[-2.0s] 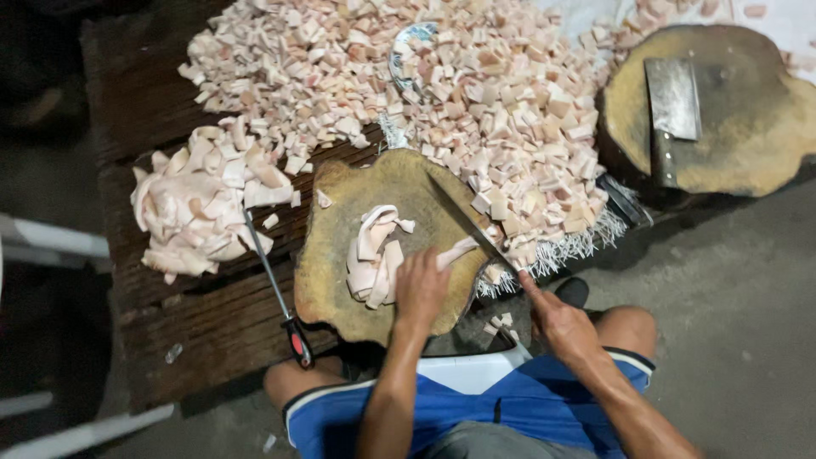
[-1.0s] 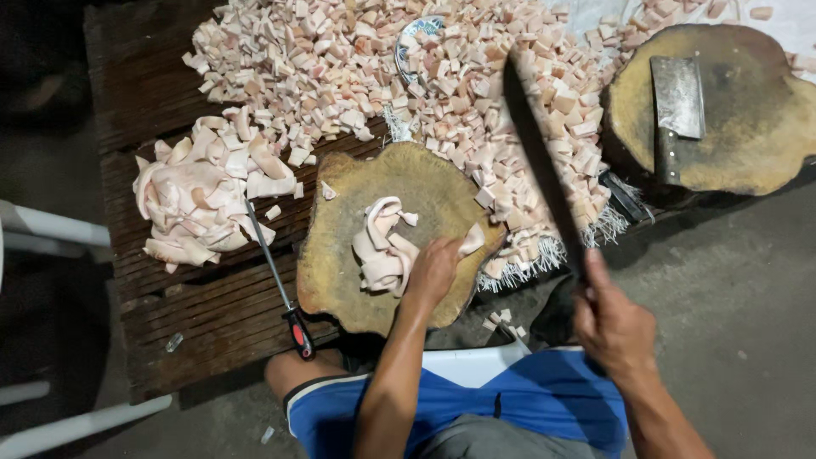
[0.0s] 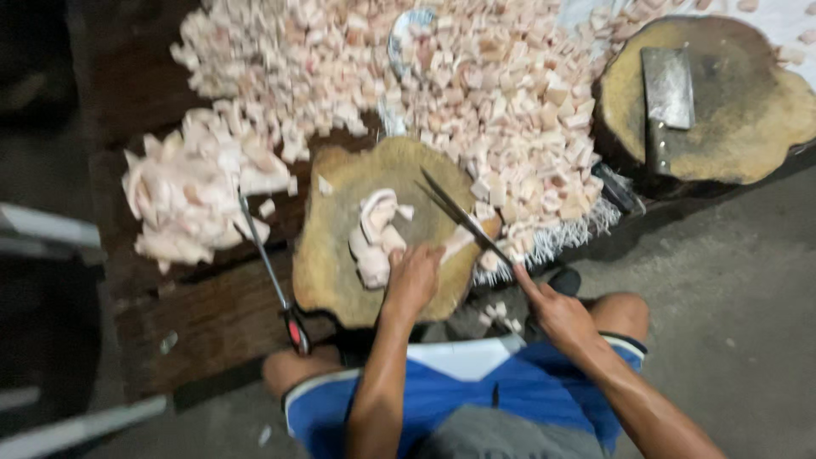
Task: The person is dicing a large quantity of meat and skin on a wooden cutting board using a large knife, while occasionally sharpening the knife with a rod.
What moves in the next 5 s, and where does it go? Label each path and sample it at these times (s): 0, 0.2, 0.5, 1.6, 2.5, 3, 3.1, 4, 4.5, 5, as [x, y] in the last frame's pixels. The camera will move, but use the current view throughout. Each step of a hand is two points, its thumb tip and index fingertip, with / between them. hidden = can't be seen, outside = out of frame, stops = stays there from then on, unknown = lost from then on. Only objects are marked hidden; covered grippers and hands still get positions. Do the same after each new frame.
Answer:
long dark machete: [492, 245] [525, 231] [580, 167] [518, 209] [486, 261] [505, 249] [497, 256] [516, 237] [500, 254] [522, 245]
strip of pale pork skin: hidden hidden hidden hidden [404, 254] [409, 243] [410, 239] [448, 227] [456, 234] [476, 234]
left hand: [429, 266]/[440, 251] [432, 268]/[436, 258] [432, 267]/[436, 264] [431, 265]/[437, 263] [408, 283]/[394, 255] [419, 251]/[405, 228] [417, 244]/[396, 225] [432, 242]/[423, 221] [453, 253]/[440, 233] [466, 254]/[473, 233]
right hand: [539, 307]/[519, 267] [560, 303]/[551, 257] [573, 292]/[592, 250] [558, 309]/[557, 264] [536, 329]/[520, 279] [546, 308]/[539, 266] [548, 320]/[532, 273] [531, 269]/[530, 237] [509, 283]/[511, 251] [535, 287]/[543, 250]

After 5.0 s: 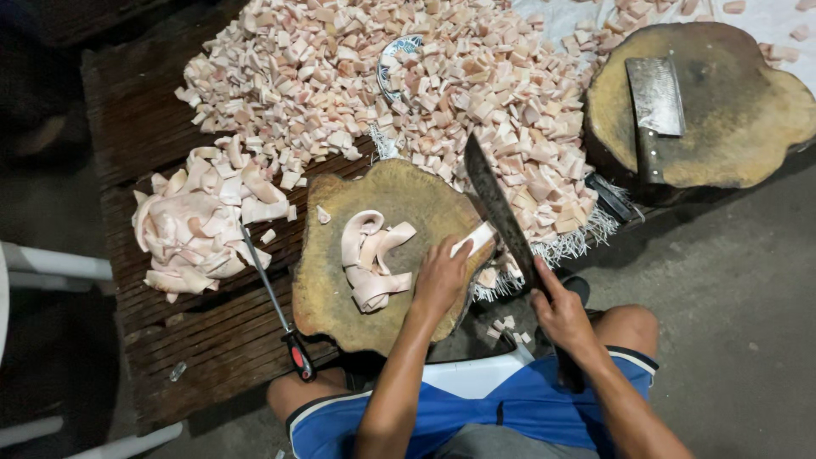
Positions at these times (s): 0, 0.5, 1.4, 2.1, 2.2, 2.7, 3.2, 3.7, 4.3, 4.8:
long dark machete: [520, 250] [508, 245] [520, 205] [508, 226] [477, 258] [475, 280] [508, 239] [516, 238] [505, 241] [491, 248]
strip of pale pork skin: [393, 237] [393, 237] [393, 237] [393, 237] [393, 237] [383, 234] [401, 238] [468, 251] [466, 256] [463, 258]
left hand: [464, 262]/[471, 240] [454, 275]/[446, 255] [465, 259]/[454, 244] [453, 264]/[446, 256] [454, 266]/[451, 259] [384, 249]/[371, 237] [400, 235]/[401, 229] [454, 278]/[455, 258] [454, 272]/[446, 262] [457, 268]/[448, 260]
right hand: [536, 292]/[541, 254] [541, 303]/[530, 260] [549, 284]/[553, 247] [540, 309]/[539, 267] [523, 316]/[509, 272] [529, 341]/[513, 297] [534, 282]/[529, 244] [542, 292]/[542, 252] [539, 302]/[533, 260] [532, 307]/[520, 263]

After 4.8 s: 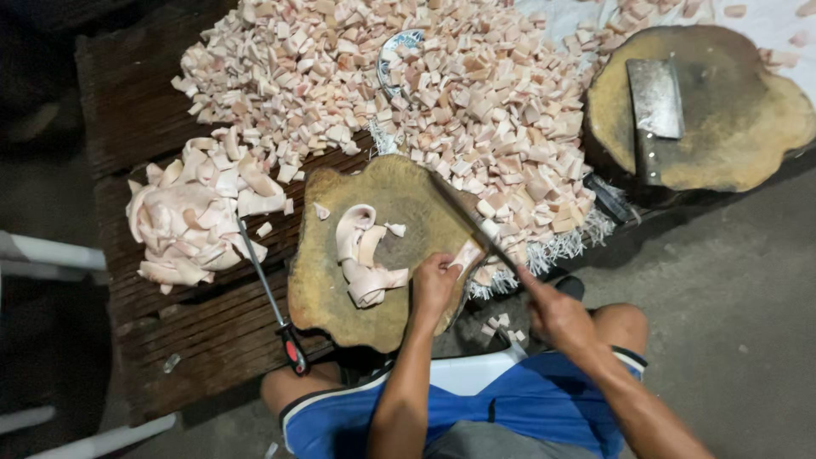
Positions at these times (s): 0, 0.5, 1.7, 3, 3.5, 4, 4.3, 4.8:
long dark machete: [495, 247] [478, 256] [500, 245] [508, 237] [488, 252] [482, 262] [480, 279] [503, 252]
strip of pale pork skin: [369, 244] [369, 244] [379, 242] [463, 257] [461, 261] [456, 265] hidden hidden
left hand: [459, 266]/[450, 258] [461, 261]/[452, 256] [372, 253]/[364, 252] [444, 277]/[453, 269] [448, 275]/[452, 276] [445, 275]/[447, 275] [364, 233]/[331, 220] [365, 217]/[364, 214]
right hand: [534, 306]/[523, 262] [529, 313]/[509, 269] [532, 296]/[524, 257] [545, 305]/[539, 262] [536, 321]/[522, 273] [528, 322]/[514, 275] [536, 340]/[521, 296] [537, 299]/[530, 263]

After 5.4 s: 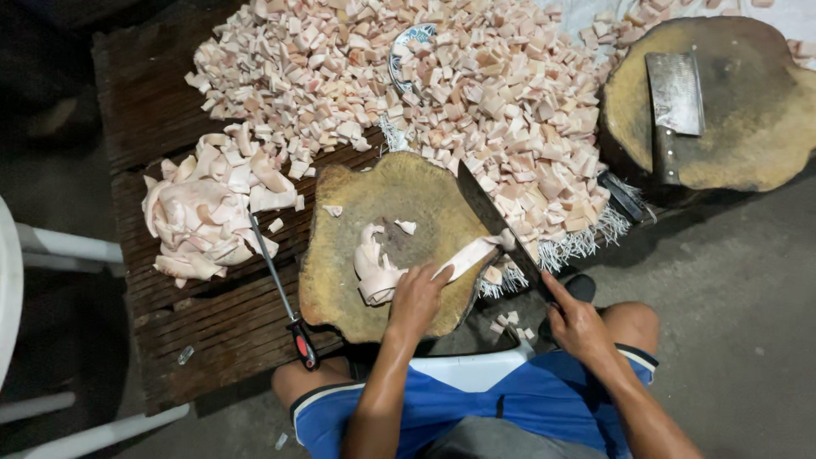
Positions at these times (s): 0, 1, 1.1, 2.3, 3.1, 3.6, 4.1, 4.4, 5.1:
long dark machete: [520, 255] [517, 240] [532, 231] [500, 260] [494, 258] [452, 247] [390, 185] stops
long strip of pale pork skin: [467, 258] [455, 279] [455, 278] [464, 260] [467, 276] [424, 285] [428, 276] stops
heap of diced pork skin: [527, 150] [527, 150] [527, 150] [527, 150] [527, 150] [527, 150] [536, 179] [531, 169] [510, 130]
left hand: [435, 289]/[450, 268] [431, 317]/[435, 297] [437, 318]/[436, 298] [476, 257]/[465, 257] [465, 258]/[459, 264] [412, 265]/[388, 246] [516, 284]/[525, 244] [512, 253]/[523, 216] [486, 176]/[498, 130]
right hand: [551, 310]/[548, 272] [544, 299]/[541, 256] [554, 299]/[559, 261] [545, 323]/[532, 279] [538, 316]/[528, 275] [463, 271]/[458, 237] [510, 287]/[532, 249] [501, 279]/[534, 243] [495, 189]/[517, 139]

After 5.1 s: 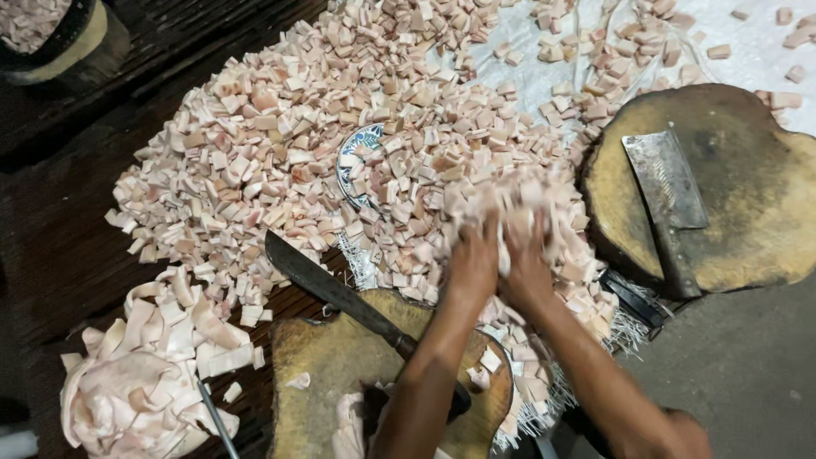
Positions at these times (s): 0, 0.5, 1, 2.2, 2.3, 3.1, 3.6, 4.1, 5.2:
long dark machete: [367, 316] [367, 316] [367, 316] [384, 276] [392, 279] [487, 377] [526, 368] [526, 354] [568, 318]
long strip of pale pork skin: [442, 428] [442, 428] [442, 428] [442, 428] [442, 428] [455, 424] [470, 427] [482, 375] [489, 377]
left hand: [479, 263]/[485, 213] [483, 307]/[463, 237] [492, 276]/[484, 224] [402, 369]/[406, 345] [402, 389]/[406, 360] [430, 387]/[440, 366] [471, 409]/[471, 391] [473, 394]/[457, 352] [485, 380]/[469, 345]
right hand: [490, 274]/[507, 219] [523, 293]/[542, 249] [489, 277]/[499, 240] [437, 328]/[437, 301] [441, 323]/[448, 293] [532, 441]/[527, 429] [552, 415]/[553, 393] [554, 392]/[554, 374] [602, 414]/[607, 374]

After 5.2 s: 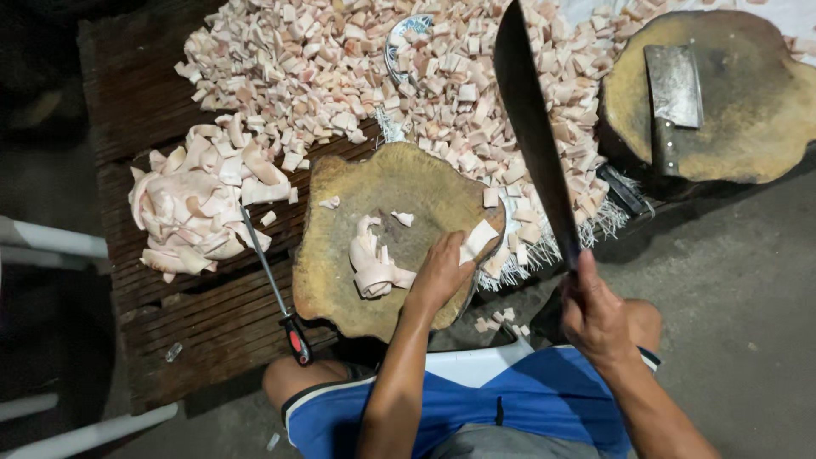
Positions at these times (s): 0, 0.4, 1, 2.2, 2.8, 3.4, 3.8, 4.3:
long dark machete: [553, 191] [526, 226] [532, 232] [509, 242] [499, 247] [536, 220] [513, 257] [536, 246]
long strip of pale pork skin: [477, 240] [470, 247] [463, 254] [460, 257] [456, 255] hidden hidden hidden
curled strip of pale pork skin: [381, 277] [381, 277] [381, 277] [381, 277] [381, 277] [388, 277] [395, 268] [474, 231]
left hand: [473, 261]/[465, 232] [470, 262]/[460, 239] [460, 275]/[446, 250] [457, 269]/[450, 263] [450, 274]/[443, 263] [403, 283]/[366, 258] [404, 279]/[390, 259] [463, 241]/[450, 226]
right hand: [569, 292]/[579, 250] [558, 292]/[556, 251] [560, 301]/[560, 259] [554, 317]/[546, 272] [541, 321]/[536, 276] [560, 268]/[559, 231] [529, 283]/[523, 277] [547, 284]/[553, 252]

